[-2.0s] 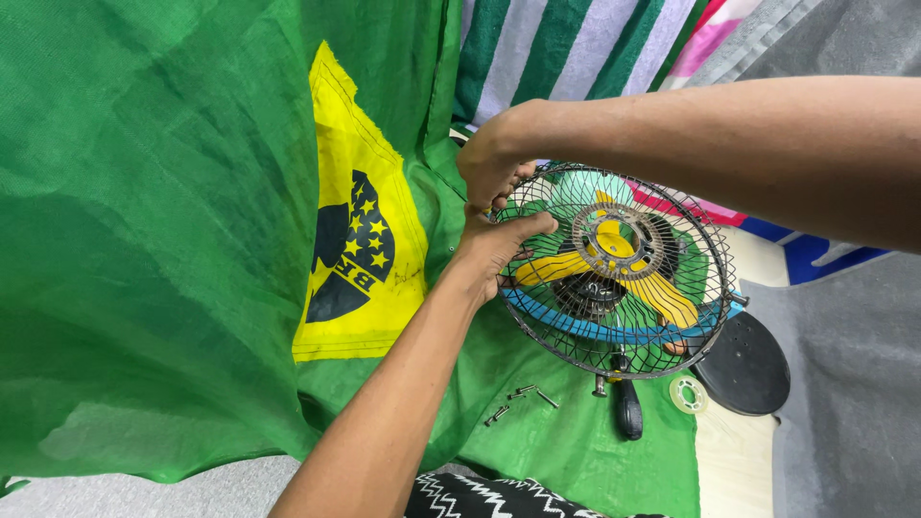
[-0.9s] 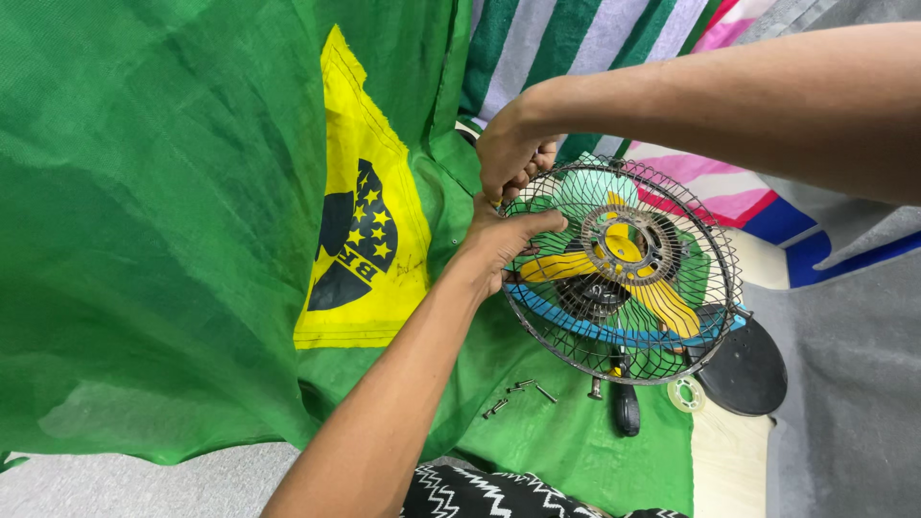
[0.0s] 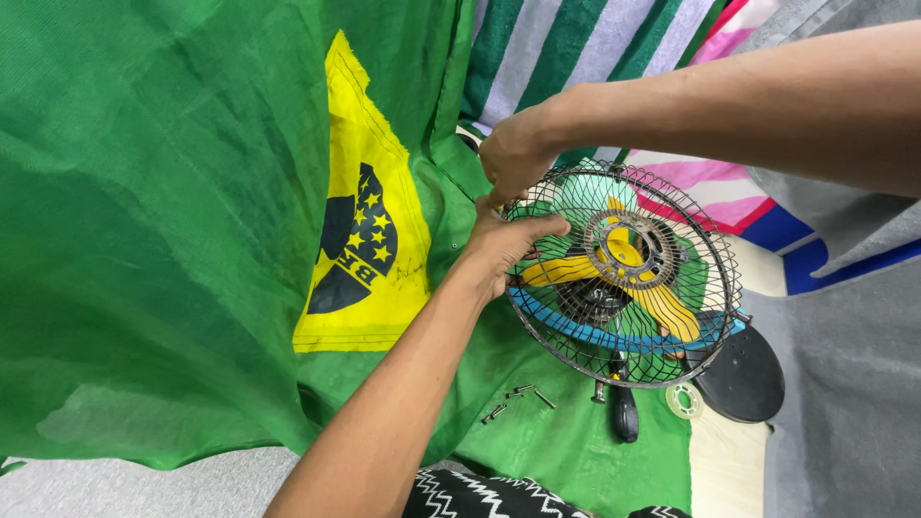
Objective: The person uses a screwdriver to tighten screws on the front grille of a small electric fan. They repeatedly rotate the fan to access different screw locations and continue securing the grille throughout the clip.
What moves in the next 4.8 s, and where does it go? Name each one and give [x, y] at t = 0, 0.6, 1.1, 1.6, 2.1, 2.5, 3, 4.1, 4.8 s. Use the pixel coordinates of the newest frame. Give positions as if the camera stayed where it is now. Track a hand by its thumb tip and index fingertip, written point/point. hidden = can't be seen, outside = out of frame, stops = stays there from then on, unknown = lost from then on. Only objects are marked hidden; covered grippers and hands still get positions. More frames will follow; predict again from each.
right hand: [497, 205]/[525, 195] [505, 201]/[518, 193] [516, 189]/[526, 176] [499, 195]/[528, 184] [513, 193]/[520, 178] [515, 190]/[521, 181] [504, 200]/[515, 196] [497, 202]/[517, 190] [510, 201]/[518, 188]

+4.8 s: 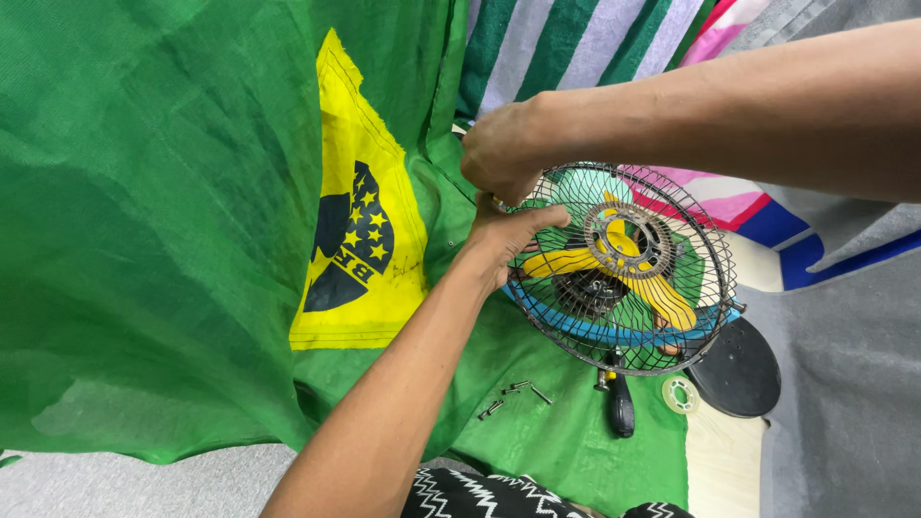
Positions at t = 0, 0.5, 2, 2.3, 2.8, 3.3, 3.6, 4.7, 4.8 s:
left hand: [565, 219]/[503, 188] [567, 214]/[511, 188] [571, 214]/[512, 189] [571, 211]/[513, 180] [579, 209]/[525, 177] [578, 209]/[524, 171] [578, 207]/[521, 181] stops
right hand: [514, 190]/[522, 177] [499, 192]/[524, 182] [509, 190]/[527, 181] [520, 183]/[526, 170] [509, 186]/[543, 184] [532, 173]/[541, 162] [516, 182]/[535, 167] [512, 190]/[515, 172] [508, 185]/[519, 166]

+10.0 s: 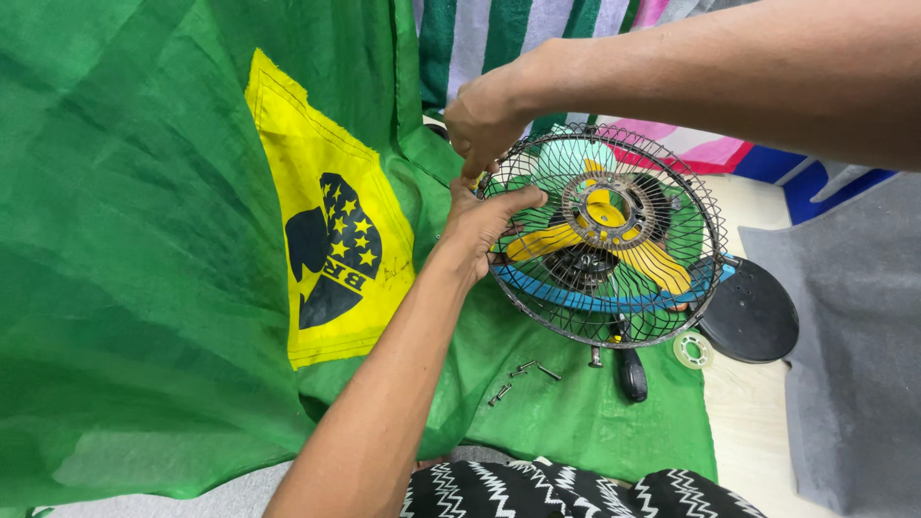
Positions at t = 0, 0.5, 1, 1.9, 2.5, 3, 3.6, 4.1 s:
right hand: [468, 188]/[492, 165] [479, 186]/[484, 162] [485, 187]/[484, 167] [485, 183]/[485, 166] [480, 185]/[491, 166] [489, 177]/[486, 169] [465, 180]/[456, 172] [473, 175]/[457, 177]

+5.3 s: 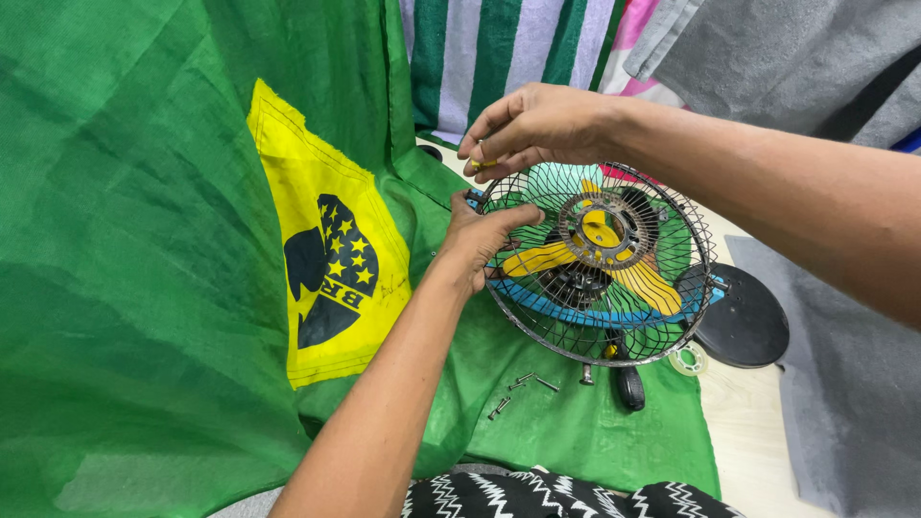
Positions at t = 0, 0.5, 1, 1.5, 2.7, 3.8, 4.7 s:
small yellow grille clip with screw: [476, 165] [511, 146] [551, 162] [550, 174] [490, 184] stops
left hand: [539, 216]/[481, 189] [543, 214]/[492, 193] [547, 217]/[501, 197] [548, 219]/[500, 197] [552, 215]/[491, 190] stops
right hand: [482, 159]/[467, 155] [513, 148]/[487, 145] [558, 170]/[529, 151] [565, 181]/[547, 165] [500, 176]/[497, 165] [503, 176]/[497, 165] [510, 173]/[501, 167]

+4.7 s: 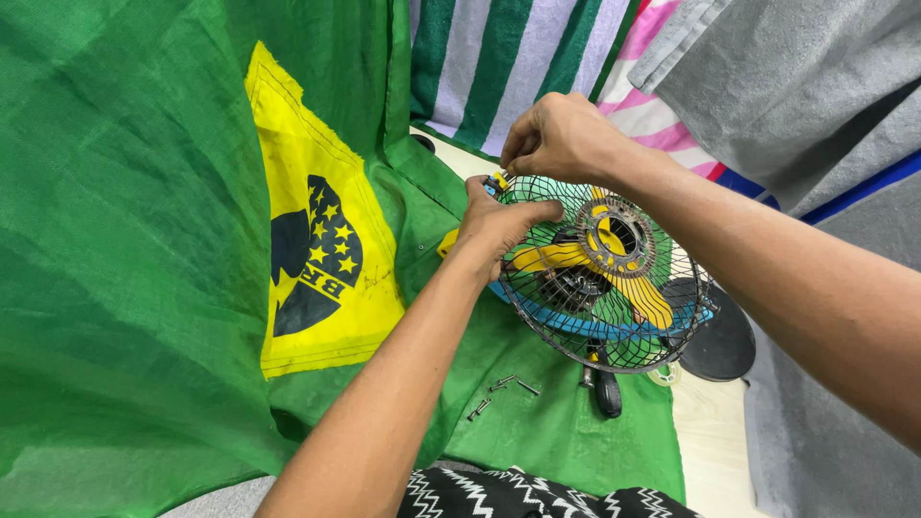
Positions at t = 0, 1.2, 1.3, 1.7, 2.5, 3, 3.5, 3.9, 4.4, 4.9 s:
right hand: [520, 166]/[510, 160] [501, 165]/[508, 156] [500, 165]/[505, 157] [508, 174]/[499, 163] [500, 175]/[504, 163] [507, 174]/[496, 160] [511, 173]/[498, 161] [503, 174]/[505, 160] [501, 170]/[504, 157] [493, 170]/[503, 157]

